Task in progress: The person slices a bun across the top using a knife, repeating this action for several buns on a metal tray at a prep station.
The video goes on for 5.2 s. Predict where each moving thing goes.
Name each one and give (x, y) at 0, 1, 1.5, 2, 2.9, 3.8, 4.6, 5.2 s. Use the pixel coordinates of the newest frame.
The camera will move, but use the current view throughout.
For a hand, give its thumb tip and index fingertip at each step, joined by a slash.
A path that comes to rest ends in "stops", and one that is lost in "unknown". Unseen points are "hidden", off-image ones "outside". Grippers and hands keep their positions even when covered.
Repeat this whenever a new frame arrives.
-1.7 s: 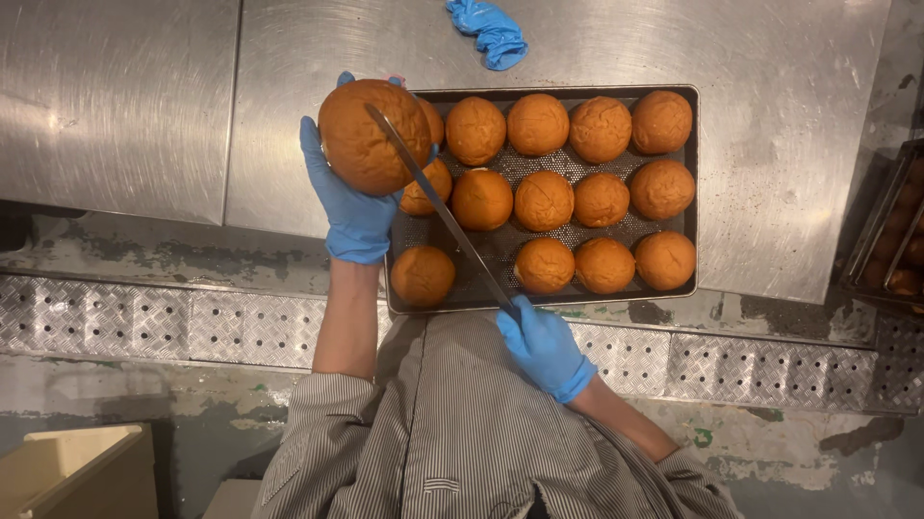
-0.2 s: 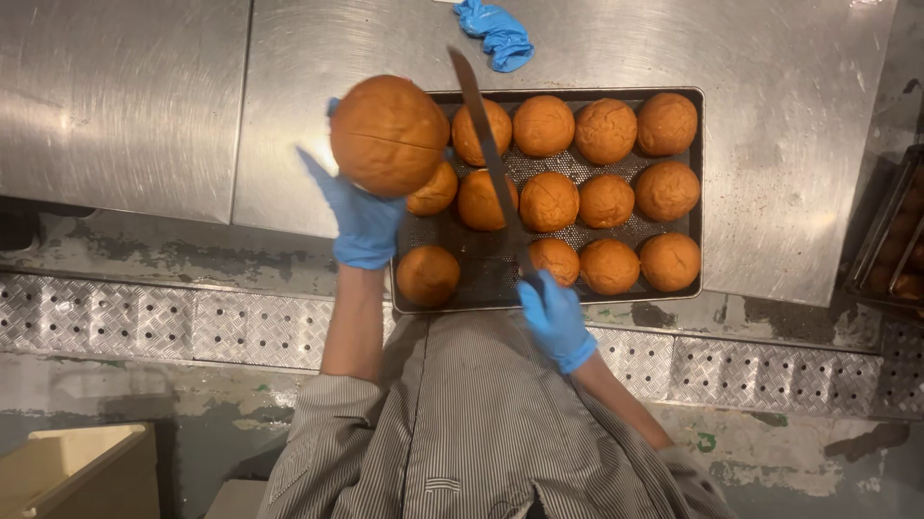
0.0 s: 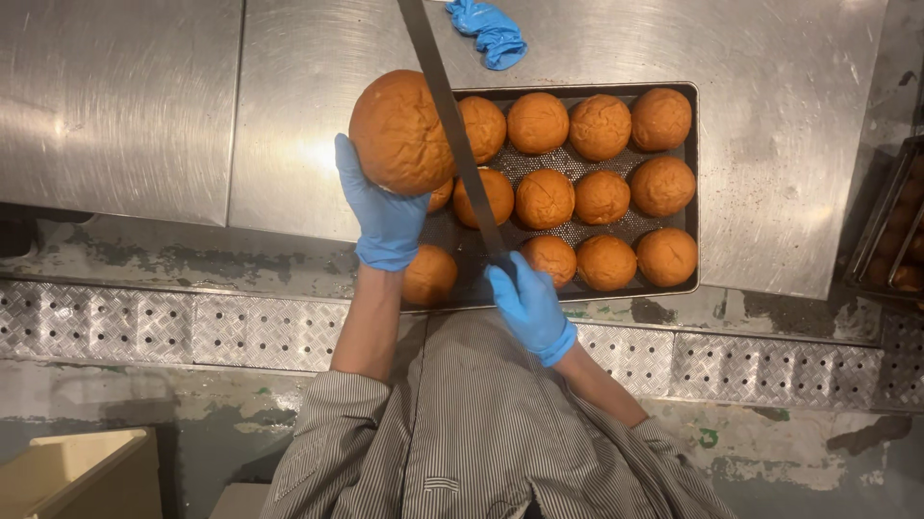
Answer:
long serrated bread knife: (459, 144) (455, 181) (458, 216) (606, 231) (677, 211) (574, 173) (493, 185) (475, 227)
round golden bun: (406, 133) (424, 137) (464, 144) (488, 222) (508, 285) stops
round golden bun: (549, 261) (549, 261) (549, 261) (549, 261) (530, 285) (601, 180) (501, 163) (435, 145)
left hand: (335, 142)/(385, 104) (359, 141)/(395, 90) (385, 146)/(421, 114) (449, 222)/(446, 203) (521, 284)/(508, 255) (506, 160)/(557, 138) (424, 143)/(474, 123) (347, 119)/(405, 76)
right hand: (495, 275)/(494, 269) (494, 298)/(509, 273) (485, 276)/(500, 260) (619, 342)/(622, 343) (664, 324)/(667, 317) (582, 313)/(587, 302) (537, 296)/(548, 279) (533, 322)/(535, 304)

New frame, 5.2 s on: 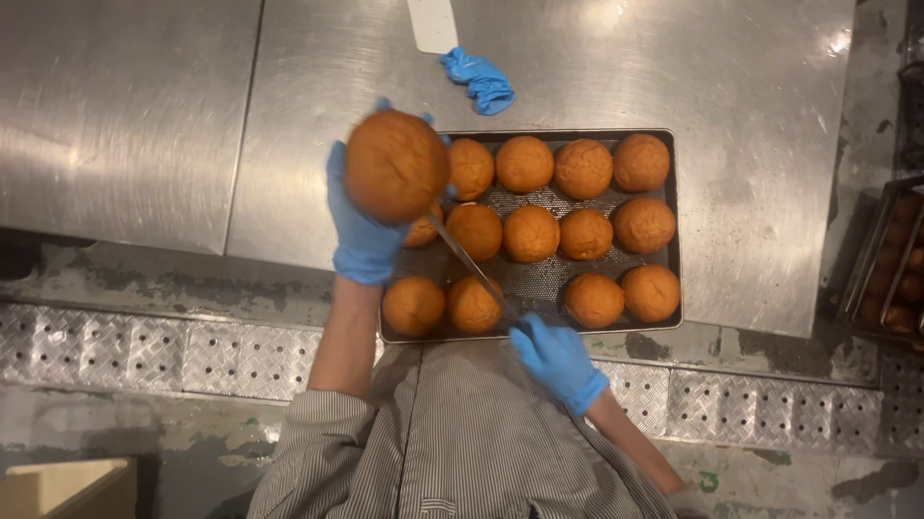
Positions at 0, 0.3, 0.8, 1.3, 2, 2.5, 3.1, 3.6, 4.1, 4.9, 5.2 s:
long serrated bread knife: (459, 249) (525, 236) (494, 145) (496, 133) (471, 231) (470, 256) (525, 182) (512, 179) (492, 203) (497, 144) (482, 254)
round golden bun: (396, 166) (381, 147) (479, 175) (501, 193) (473, 170) (442, 155) (504, 188) (517, 186) (495, 179) (536, 206) (489, 172)
left hand: (332, 144)/(389, 107) (299, 163)/(366, 119) (408, 159)/(456, 126) (437, 168)/(480, 144) (404, 156)/(456, 139) (379, 147)/(412, 113) (427, 169)/(471, 157) (438, 169)/(480, 147) (420, 168)/(461, 148) (455, 193)/(491, 173) (410, 161)/(447, 144)
right hand: (513, 344)/(515, 326) (545, 331)/(549, 324) (508, 281)/(517, 269) (513, 282)/(521, 272) (493, 326)/(496, 304) (515, 336)/(523, 320) (519, 307)/(516, 299) (514, 309)/(509, 302) (506, 334)/(513, 320) (506, 292)/(525, 276) (505, 339)/(516, 333)

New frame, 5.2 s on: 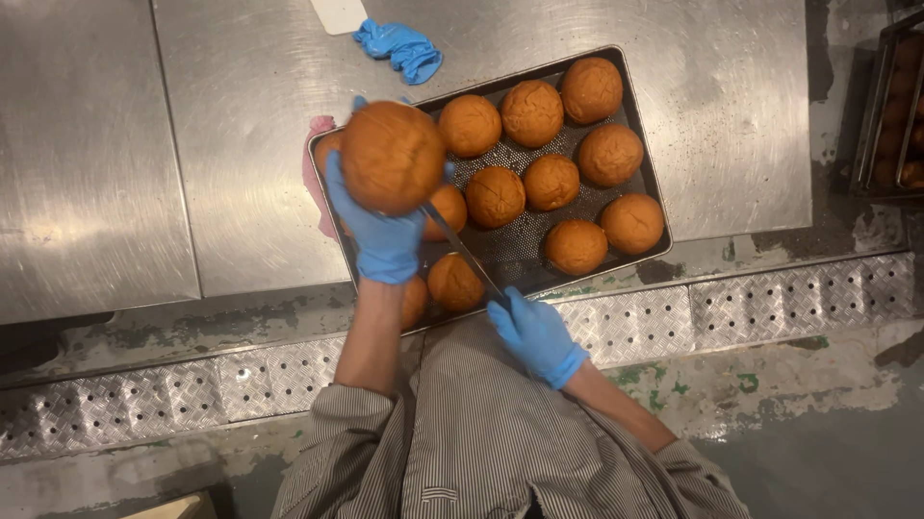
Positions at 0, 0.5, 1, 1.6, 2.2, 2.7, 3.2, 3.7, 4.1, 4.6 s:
long serrated bread knife: (448, 231) (619, 192) (616, 182) (585, 163) (542, 170) (460, 155) (445, 202) (439, 215) (419, 229) (447, 147)
round golden bun: (393, 157) (497, 244) (504, 261) stops
round golden bun: (404, 150) (404, 150) (404, 150) (403, 154) (388, 168) (427, 182) (366, 179) (360, 189) (294, 207) (320, 189)
left hand: (332, 161)/(370, 130) (497, 231)/(495, 217) (482, 196)/(471, 195) (422, 138)/(394, 121) (325, 162)/(371, 141) (398, 161)/(439, 139) (344, 162)/(377, 125) (333, 170)/(375, 138) (319, 185)/(299, 136) (271, 205)/(309, 144)
right hand: (493, 309)/(504, 299) (632, 297)/(623, 302) (627, 283)/(618, 288) (603, 267)/(597, 273) (569, 273)/(565, 274) (499, 275)/(504, 270) (498, 300)/(509, 293) (487, 302)/(497, 282) (479, 289)/(488, 273) (495, 275)/(496, 267)

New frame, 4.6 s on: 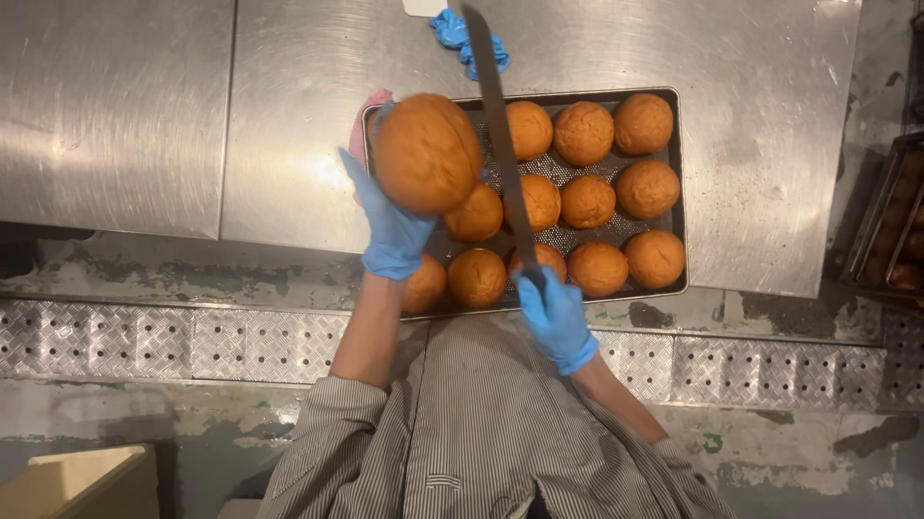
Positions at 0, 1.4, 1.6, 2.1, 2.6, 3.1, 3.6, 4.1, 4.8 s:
long serrated bread knife: (505, 151) (451, 139) (453, 212) (424, 243) (437, 163) (439, 160) (438, 168) (447, 175) (552, 265)
round golden bun: (427, 153) (459, 175) (423, 160) (303, 146) (398, 162) (401, 158) (401, 158) (420, 162) (425, 139)
left hand: (334, 163)/(382, 115) (425, 178)/(439, 144) (367, 158)/(417, 126) (239, 152)/(287, 100) (338, 157)/(391, 123) (337, 159)/(385, 117) (341, 162)/(378, 126) (449, 183)/(395, 130) (374, 120)/(404, 113)
right hand: (522, 283)/(523, 276) (504, 270)/(523, 250) (494, 301)/(508, 280) (502, 318)/(509, 306) (482, 292)/(487, 288) (483, 287)/(488, 276) (483, 286)/(490, 279) (480, 293)/(481, 275) (580, 338)/(581, 338)

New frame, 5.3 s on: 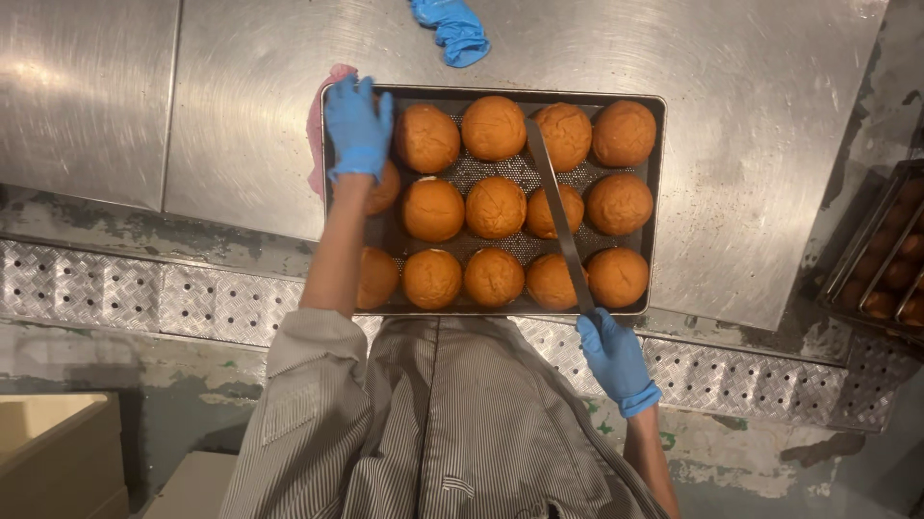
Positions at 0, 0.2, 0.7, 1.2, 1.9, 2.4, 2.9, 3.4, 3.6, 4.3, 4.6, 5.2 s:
long serrated bread knife: (562, 223) (563, 214) (549, 210) (540, 220) (508, 196) (488, 154) (479, 129) (448, 131) (437, 184) (475, 128) (465, 135) (427, 179)
round golden bun: (361, 127) (361, 120) (342, 80) (358, 81) (352, 58) (442, 127) (457, 166) (443, 157) (392, 124) (431, 136) (429, 140) (388, 111)
left hand: (386, 96)/(369, 76) (378, 104)/(355, 75) (396, 101)/(371, 73) (396, 103)/(368, 83) (367, 152)/(375, 109) (415, 129)/(473, 124) (429, 146)/(483, 144) (409, 138)/(463, 117) (367, 104)/(428, 87) (375, 114)/(422, 90) (379, 114)/(437, 90) (338, 96)/(410, 78)
right hand: (577, 321)/(582, 328) (574, 313)/(578, 315) (537, 309)/(543, 313) (531, 312)/(537, 321) (507, 297)/(517, 293) (476, 279)/(488, 277) (476, 264)/(491, 258) (462, 264)/(479, 258) (461, 291)/(466, 279) (468, 270)/(480, 260) (463, 275)/(475, 274) (449, 303)/(472, 283)

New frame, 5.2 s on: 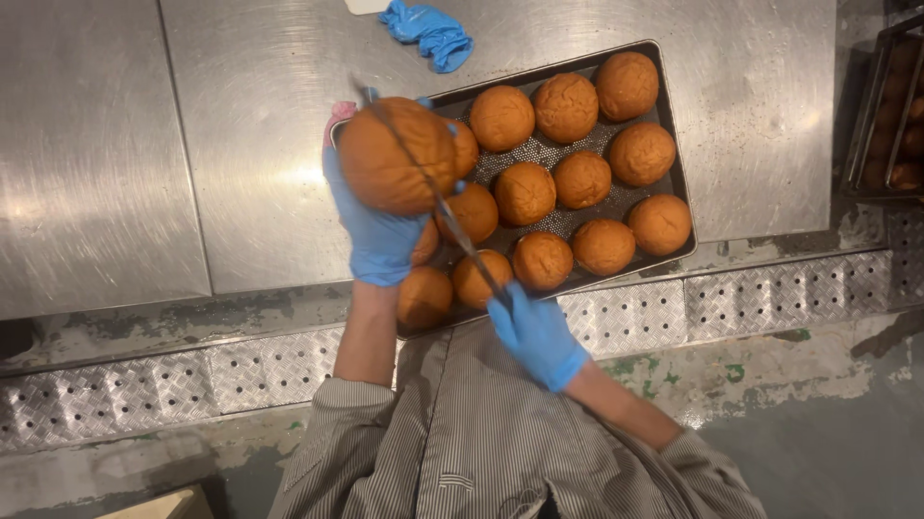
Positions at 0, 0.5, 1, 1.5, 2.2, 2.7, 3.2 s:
long serrated bread knife: (436, 199) (428, 179) (487, 197) (467, 141) (435, 200) (437, 223) (678, 188)
round golden bun: (396, 156) (415, 156) (388, 143) (447, 153) (400, 154) (383, 143) (360, 167)
left hand: (336, 151)/(396, 111) (345, 147)/(399, 100) (299, 157)/(337, 104) (376, 151)/(418, 102) (343, 152)/(367, 98) (427, 166)/(344, 122) (326, 142)/(339, 139)
right hand: (491, 310)/(508, 284) (483, 279)/(495, 267) (521, 305)/(530, 286) (497, 276)/(507, 264) (480, 303)/(496, 284) (472, 286)/(488, 284) (651, 259)/(665, 268)

